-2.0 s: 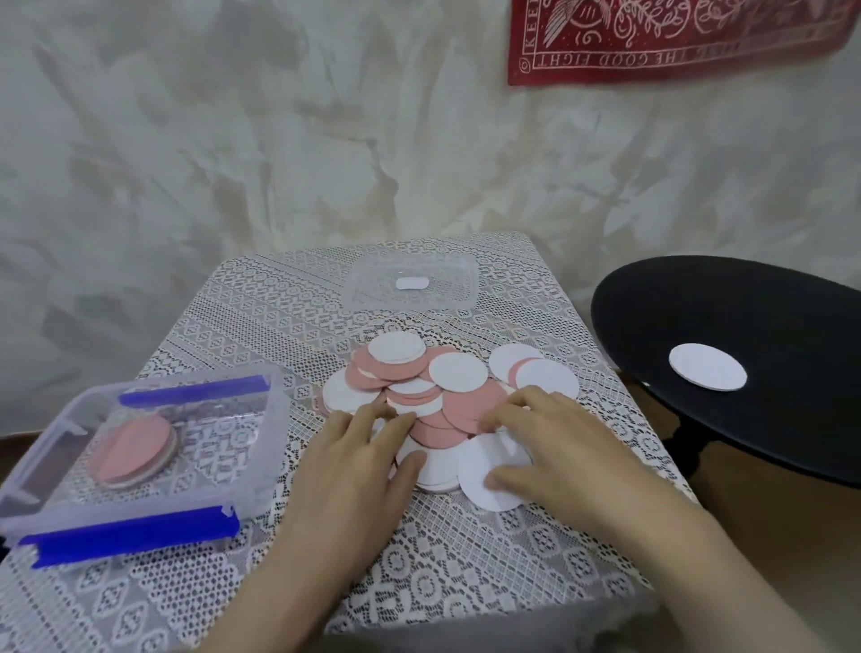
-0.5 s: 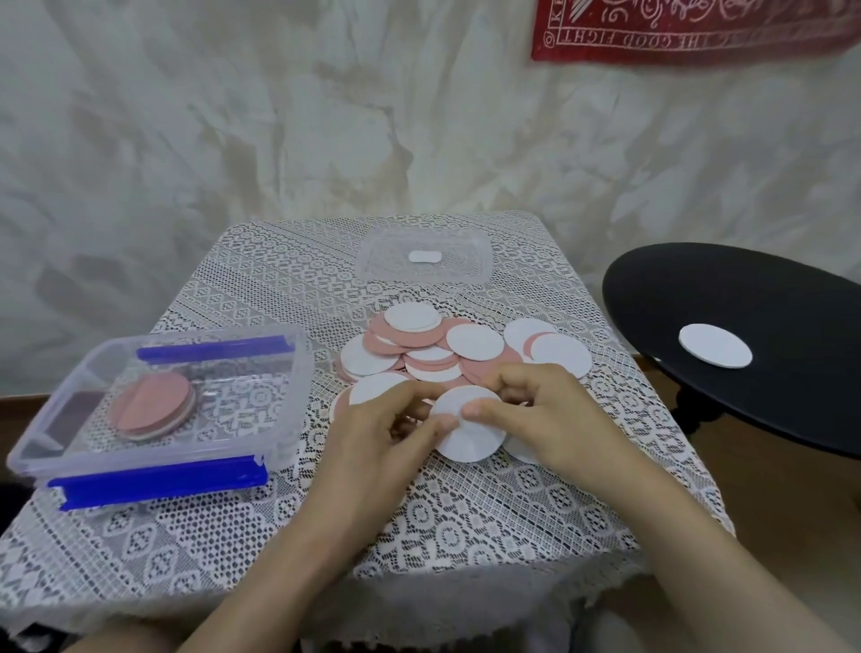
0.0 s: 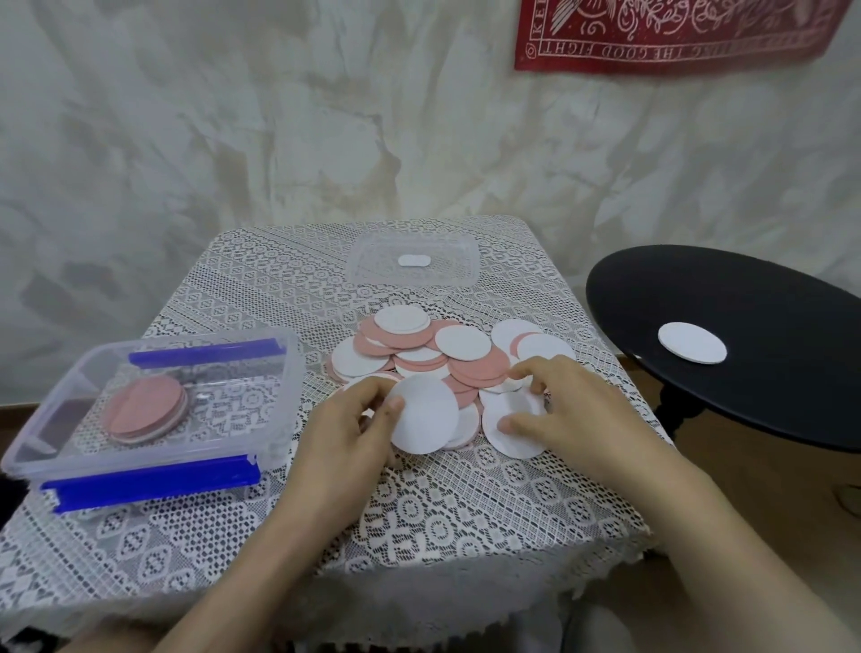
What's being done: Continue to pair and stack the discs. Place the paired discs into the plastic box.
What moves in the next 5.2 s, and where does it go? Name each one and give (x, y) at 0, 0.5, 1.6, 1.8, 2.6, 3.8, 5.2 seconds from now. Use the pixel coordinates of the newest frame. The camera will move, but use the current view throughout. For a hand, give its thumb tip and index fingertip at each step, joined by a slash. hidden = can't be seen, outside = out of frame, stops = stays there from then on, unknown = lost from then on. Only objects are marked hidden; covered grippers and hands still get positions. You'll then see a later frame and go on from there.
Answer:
white disc: (515, 424) (511, 395) (390, 434) (392, 434) (395, 430) hidden hidden
pink disc: hidden hidden (438, 392) (438, 398) (466, 417) (391, 447) (173, 429)
left hand: (396, 396)/(409, 410) (401, 401)/(400, 415) (375, 427)/(382, 383) (379, 428)/(386, 387) (380, 427)/(392, 391) (389, 443)/(402, 419) (166, 427)/(169, 390)
right hand: (498, 418)/(506, 374) (514, 368)/(513, 383) (453, 399)/(440, 374) (450, 417)/(435, 401) (467, 416)/(499, 414) (409, 446)/(408, 443) (229, 416)/(210, 407)

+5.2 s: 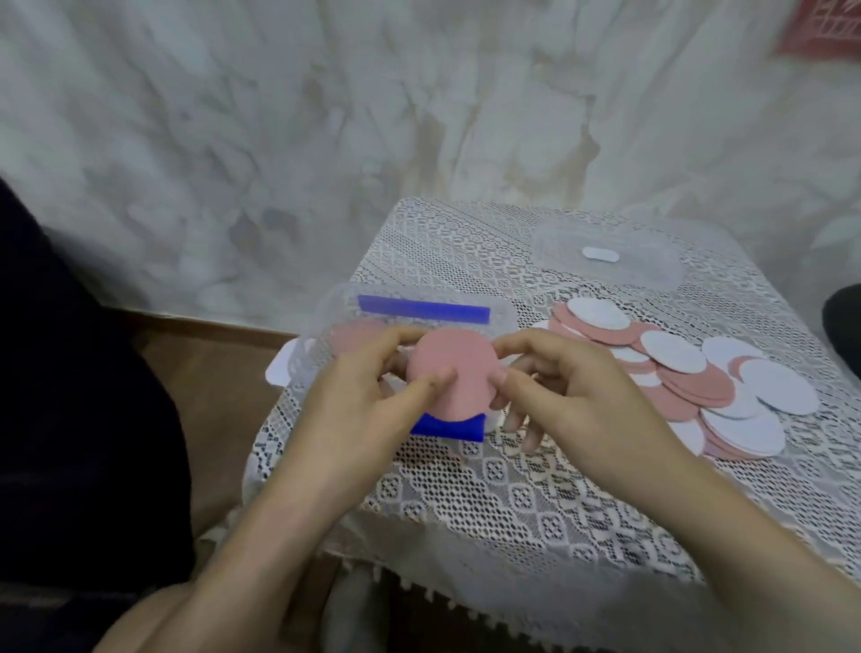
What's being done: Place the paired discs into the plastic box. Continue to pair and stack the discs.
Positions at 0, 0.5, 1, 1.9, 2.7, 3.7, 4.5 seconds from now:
pink disc: (453, 373) (376, 332) (368, 350) (361, 343) hidden (374, 342) (374, 342)
pink disc: (697, 382) (697, 382) (697, 382) (697, 382) hidden (689, 385) (676, 413)
left hand: (448, 369)/(446, 336) (322, 322)/(314, 294) (328, 340)/(316, 296) (323, 348)/(320, 299) (445, 312)/(427, 277) (628, 398)/(617, 380) (659, 425)/(633, 391)
right hand: (495, 373)/(483, 360) (415, 328)/(404, 323) (395, 337)/(393, 333) (370, 362)/(378, 335) (485, 319)/(497, 299) (709, 383)/(703, 370) (684, 413)/(703, 397)

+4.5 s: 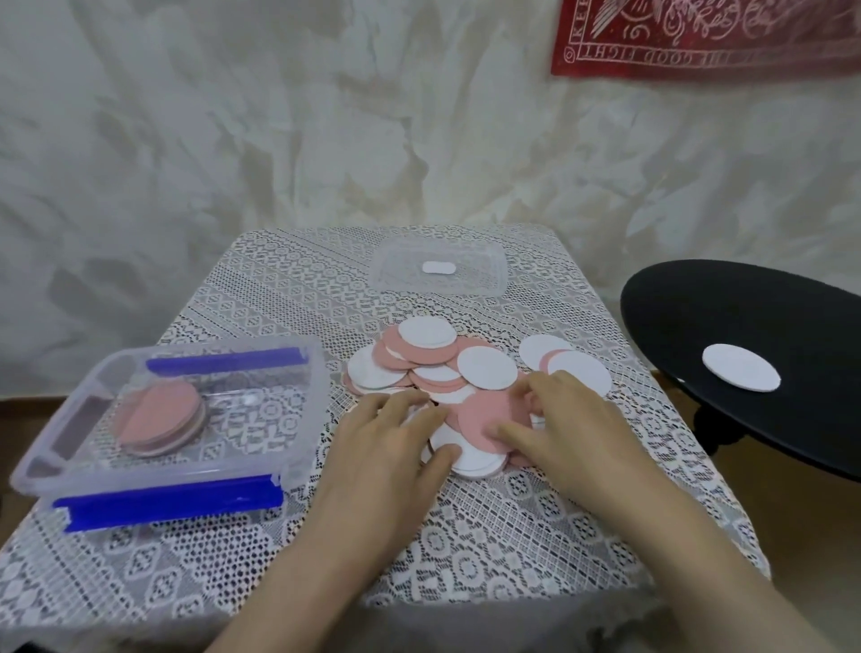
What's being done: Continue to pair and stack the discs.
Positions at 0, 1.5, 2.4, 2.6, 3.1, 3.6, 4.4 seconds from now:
pink disc: (491, 420) (433, 427) hidden hidden hidden hidden hidden
white disc: (487, 366) (488, 366) (444, 445) (426, 439) (426, 438) (425, 447) (408, 461)
pink disc: (475, 412) (475, 412) (475, 412) (475, 412) (471, 414) (477, 430) (468, 423)
left hand: (455, 442)/(445, 408) (413, 408)/(423, 422) (433, 432)/(445, 411) (411, 423)/(429, 407) (412, 424)/(432, 407) (409, 430)/(431, 413) (393, 445)/(418, 428)
right hand: (483, 422)/(506, 401) (478, 371)/(507, 362) (459, 434)/(461, 431) (475, 430)/(498, 425) (475, 422)/(474, 405) (469, 446)/(490, 416) (478, 416)/(476, 427)

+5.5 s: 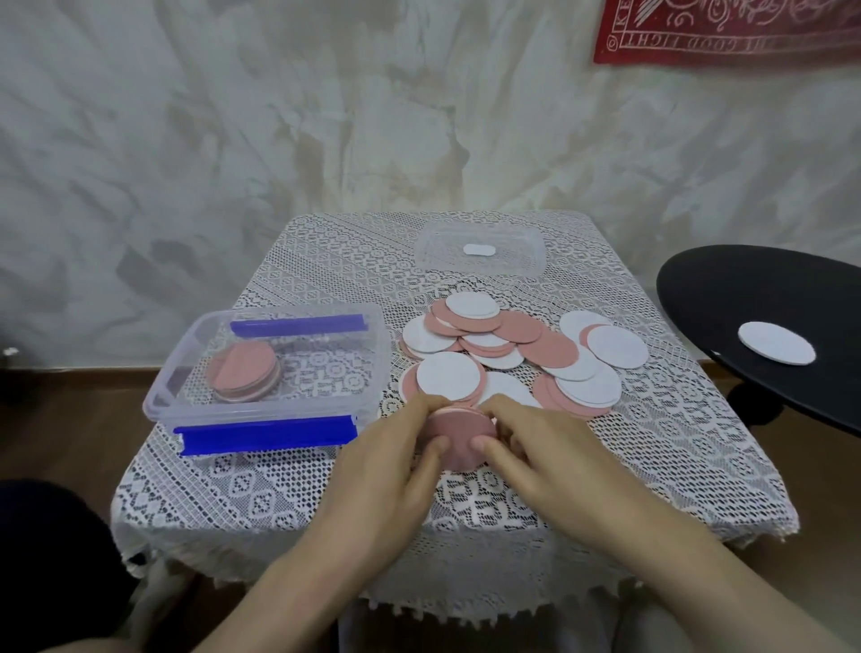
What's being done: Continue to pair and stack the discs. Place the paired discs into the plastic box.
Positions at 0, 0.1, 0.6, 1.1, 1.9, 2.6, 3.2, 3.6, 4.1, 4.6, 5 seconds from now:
pink disc: (457, 439) (455, 432) (443, 431) (353, 404) (236, 360) (213, 365) (221, 361) (220, 360) (230, 357) stops
left hand: (449, 442)/(462, 412) (448, 437)/(461, 413) (435, 433)/(441, 432) (351, 402)/(362, 396) (208, 359)/(215, 338) (170, 363)/(155, 321) (168, 367)/(155, 321) (168, 368)/(159, 324) (212, 333)/(199, 315) (451, 338)/(427, 322) (481, 386)/(465, 373)
right hand: (471, 441)/(488, 446) (471, 436)/(479, 437) (460, 435)/(472, 441) (380, 390)/(378, 398) (270, 349)/(265, 351) (221, 369)/(242, 357) (238, 375)/(238, 350) (218, 387)/(240, 353) (245, 336)/(272, 322) (483, 318)/(500, 302) (529, 375)/(540, 372)

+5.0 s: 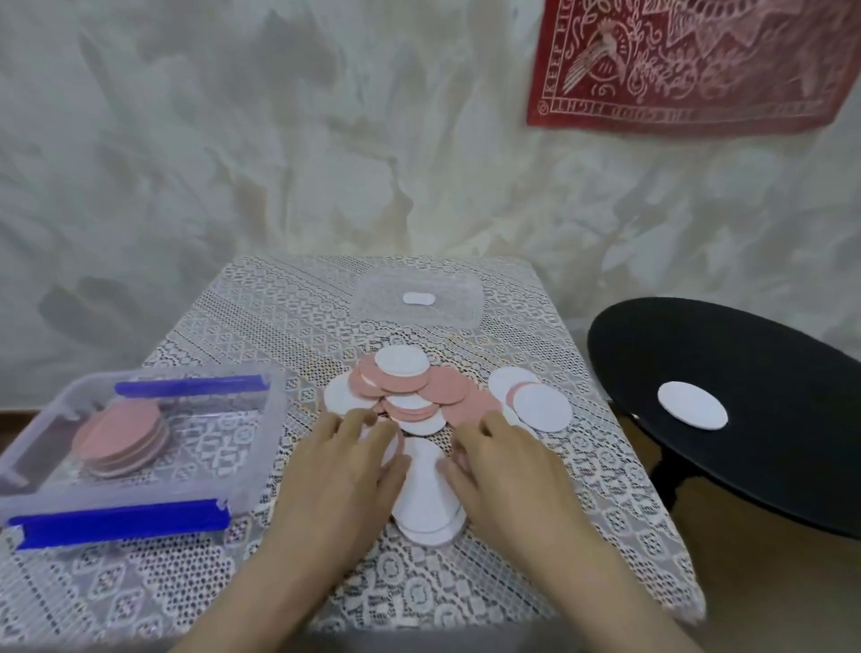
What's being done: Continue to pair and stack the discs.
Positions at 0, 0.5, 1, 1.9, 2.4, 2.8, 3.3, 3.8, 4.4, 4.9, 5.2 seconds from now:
white disc: (424, 487) (426, 483) (435, 448) (367, 487) (365, 477) (360, 488) hidden hidden hidden hidden hidden
white disc: (433, 530) (433, 530) (433, 530) (436, 488) (449, 437) (401, 489) (366, 476) (369, 479) (347, 521) hidden hidden
pink disc: hidden (411, 530) (411, 530) (411, 530) (411, 530) (411, 530) (415, 508) (442, 465) (371, 512) (321, 540) (319, 532)
left hand: (394, 457)/(383, 440) (401, 462)/(392, 443) (395, 466)/(397, 442) (355, 458)/(364, 468) (354, 458)/(372, 454) (370, 462)/(397, 456) (352, 465)/(379, 443) (356, 467)/(384, 445) (348, 489)/(375, 472) (324, 514)/(353, 485) (327, 515)/(351, 484)
right hand: (439, 449)/(456, 442) (420, 500)/(441, 456) (453, 426)/(460, 437) (417, 507)/(436, 442) (463, 415)/(461, 423) (419, 457)/(418, 465) (416, 506)/(425, 461) (451, 441)/(464, 433) (411, 476)/(416, 478) (364, 514)/(370, 508) (368, 507)/(372, 513)

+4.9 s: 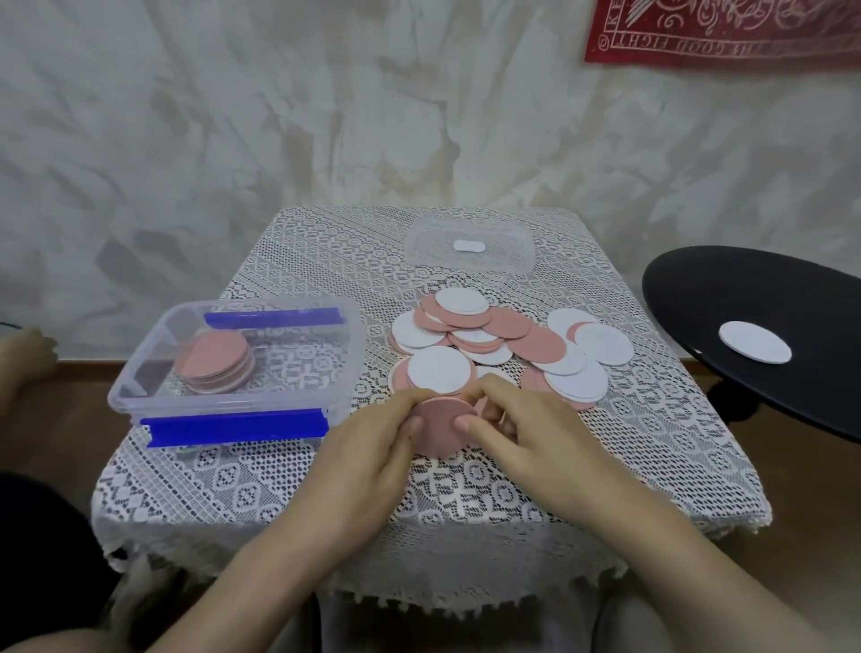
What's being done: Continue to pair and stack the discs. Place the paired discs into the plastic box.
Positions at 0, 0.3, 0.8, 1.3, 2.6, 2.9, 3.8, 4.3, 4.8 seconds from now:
pink disc: (441, 425) (441, 418) (443, 420) (352, 399) (182, 356) (197, 350) (207, 350) stops
left hand: (420, 420)/(443, 397) (426, 418)/(443, 395) (427, 424)/(431, 421) (352, 397)/(357, 404) (125, 362)/(137, 323) (126, 371)/(139, 325) (168, 341)/(163, 311) (338, 303)/(327, 273) (482, 369)/(465, 351)
right hand: (457, 420)/(460, 417) (462, 413)/(463, 420) (463, 423)/(475, 432) (396, 389)/(388, 394) (188, 380)/(219, 353) (216, 375)/(221, 342) (224, 352)/(244, 326) (360, 320)/(382, 296) (517, 375)/(528, 357)

